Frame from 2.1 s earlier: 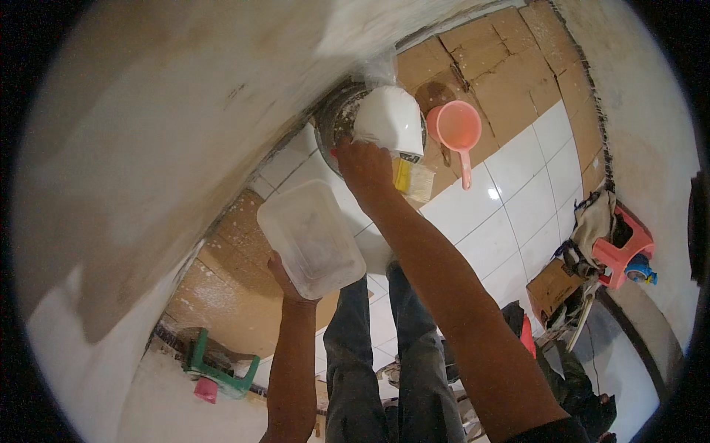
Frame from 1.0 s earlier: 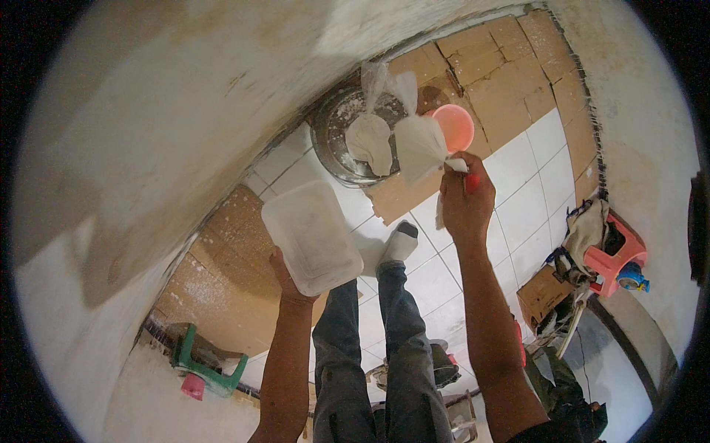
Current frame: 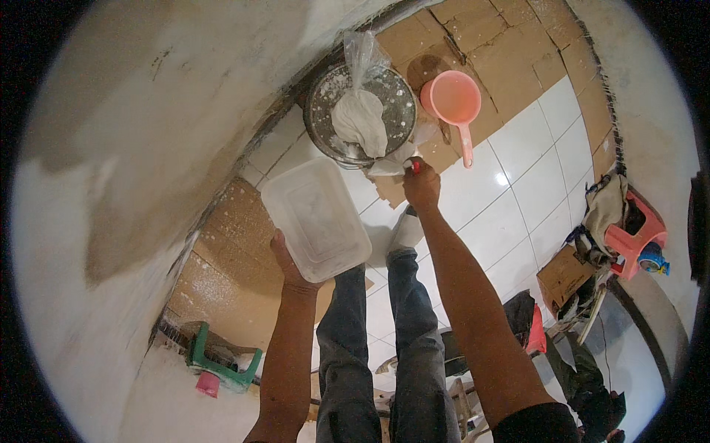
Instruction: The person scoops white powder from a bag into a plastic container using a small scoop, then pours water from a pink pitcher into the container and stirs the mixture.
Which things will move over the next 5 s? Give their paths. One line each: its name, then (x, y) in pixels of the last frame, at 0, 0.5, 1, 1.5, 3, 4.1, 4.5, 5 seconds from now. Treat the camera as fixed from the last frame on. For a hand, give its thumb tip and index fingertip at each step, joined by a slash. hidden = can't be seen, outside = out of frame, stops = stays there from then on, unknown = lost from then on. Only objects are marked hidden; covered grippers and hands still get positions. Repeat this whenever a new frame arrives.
translucent rectangular plastic container: (316, 219) (323, 221) (326, 215) (329, 185) (349, 127) stops
red-handled paintbrush: (416, 171) (435, 191) (413, 179) (412, 145) (452, 297) (374, 222) (382, 207) (472, 150)
small plastic bag of white powder: (390, 167) (421, 185) (412, 168) stops
clear plastic bag of off-white paste: (359, 119) (359, 119) (359, 119) (359, 119) (388, 203) (339, 181) (334, 175) (336, 171)
left hand: (276, 228)/(305, 204) (278, 229)/(307, 206) (288, 227)/(312, 202) (292, 199)/(310, 174) (401, 185)/(392, 174) (348, 183)/(336, 178) (343, 177)/(332, 175) (345, 177)/(333, 175)
right hand: (409, 167)/(410, 163) (432, 188)/(432, 185) (396, 169)/(400, 161) (391, 133)/(395, 135) (400, 262)/(411, 248) (361, 214)/(360, 206) (370, 193)/(369, 181) (461, 127)/(454, 125)

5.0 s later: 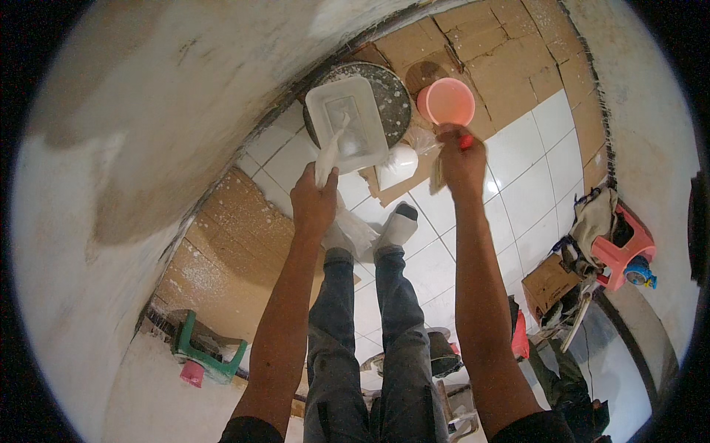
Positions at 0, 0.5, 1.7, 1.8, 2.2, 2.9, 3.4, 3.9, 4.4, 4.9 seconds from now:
red-handled paintbrush: (458, 152) (393, 202) (363, 164) (365, 162) (369, 155) (368, 151) (369, 145) stops
clear plastic bag of off-white paste: (327, 165) (330, 164) (340, 177) (343, 179) (350, 180) (352, 179) (369, 224) (367, 226) (371, 227) (380, 226)
left hand: (336, 170)/(324, 168) (340, 169)/(329, 170) (349, 179)/(343, 172) (355, 183)/(346, 176) (359, 193)/(346, 182) (360, 175)/(347, 185) (361, 182)/(358, 180) (366, 183)/(359, 182) (373, 180)/(363, 182) (376, 182)/(372, 178)
right hand: (449, 129)/(443, 128) (384, 187)/(383, 180) (337, 165)/(355, 175) (340, 164)/(355, 172) (348, 163)/(364, 167) (348, 158)/(366, 167) (345, 151)/(366, 163) (345, 151)/(367, 163) (349, 150)/(370, 160) (351, 149)/(372, 158)

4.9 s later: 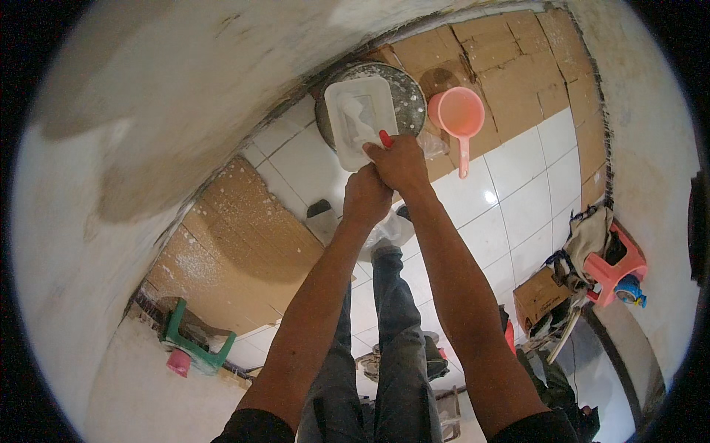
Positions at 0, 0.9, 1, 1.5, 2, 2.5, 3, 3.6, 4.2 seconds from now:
clear plastic bag of off-white paste: (386, 225) (383, 230) (383, 230) (381, 229) (379, 226) (376, 226) (377, 225) (373, 216) (373, 220)
right hand: (366, 147)/(385, 157) (368, 152)/(388, 156) (369, 151)/(388, 157) (373, 148)/(389, 153) (373, 144)/(389, 146) (375, 140)/(390, 142) (375, 143)/(386, 143) (384, 142)/(389, 142) (374, 145)/(386, 151)

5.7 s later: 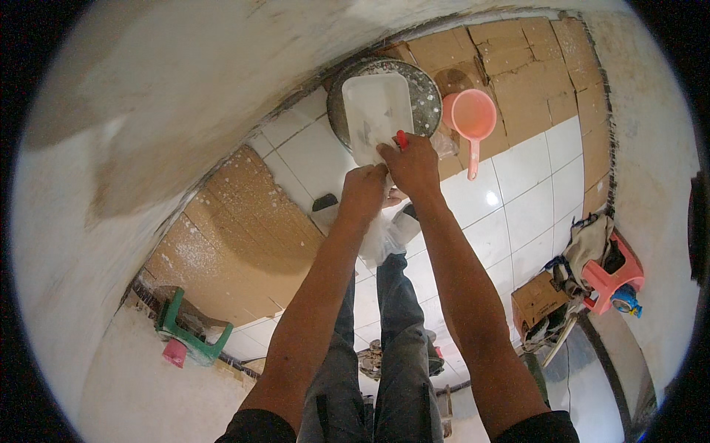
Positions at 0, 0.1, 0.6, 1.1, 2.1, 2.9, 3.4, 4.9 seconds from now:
red-handled paintbrush: (402, 141) (399, 143) (409, 146) (408, 156) (402, 137) stops
clear plastic bag of off-white paste: (384, 216) (378, 218) (379, 225) (377, 227) (381, 230) (380, 229) (382, 231) (386, 225)
left hand: (379, 162)/(390, 175) (376, 166)/(381, 177) (376, 163)/(383, 171) (389, 163)/(386, 160) (392, 170)/(392, 166) (396, 173)/(390, 173) stops

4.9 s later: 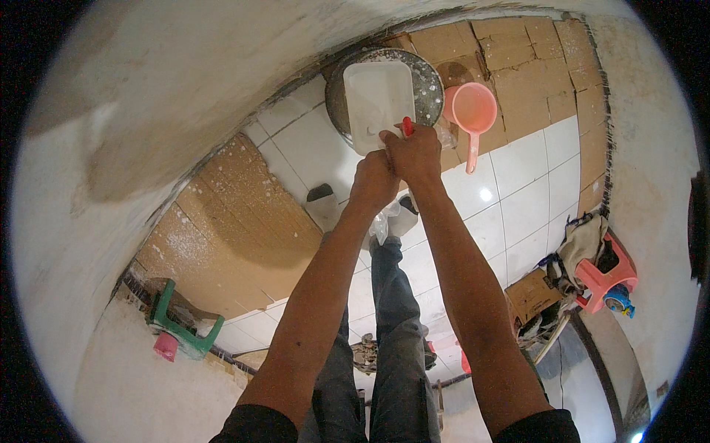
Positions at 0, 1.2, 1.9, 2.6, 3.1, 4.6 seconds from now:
clear plastic bag of off-white paste: (385, 216) (382, 215) (378, 213) (394, 195) (387, 211) (386, 209)
left hand: (400, 165)/(392, 168) (401, 163)/(393, 168) (398, 162)/(388, 168) (385, 157)/(391, 165) stops
right hand: (382, 135)/(398, 134) (385, 136)/(398, 132) (390, 133)/(398, 135) (390, 126)/(402, 127) (388, 131)/(394, 131) (396, 133)/(399, 133)

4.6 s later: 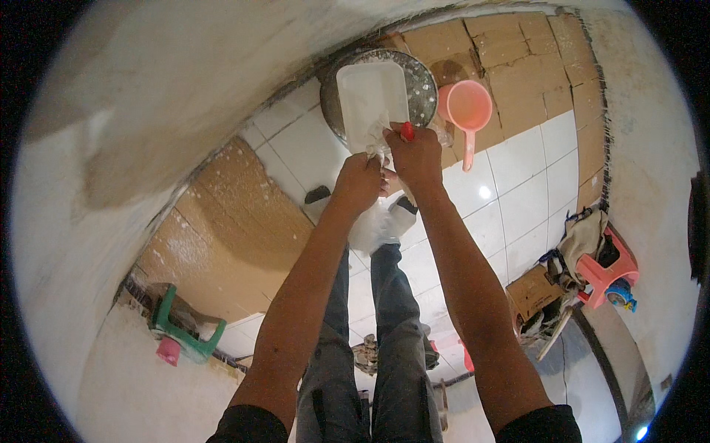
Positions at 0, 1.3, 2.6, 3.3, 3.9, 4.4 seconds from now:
red-handled paintbrush: (407, 134) (402, 132) (401, 137) (398, 163) stops
clear plastic bag of off-white paste: (379, 208) (386, 206) (394, 196) (390, 209) stops
left hand: (379, 155)/(382, 164) (379, 147)/(381, 154) (374, 144)/(376, 145) (375, 146)/(371, 151) (378, 154)/(377, 155) (380, 161)/(376, 157)
right hand: (387, 131)/(389, 132) (374, 135)/(390, 147) (372, 145)/(384, 154) (367, 135)/(375, 145) (361, 133)/(381, 144) (368, 137)/(383, 144)

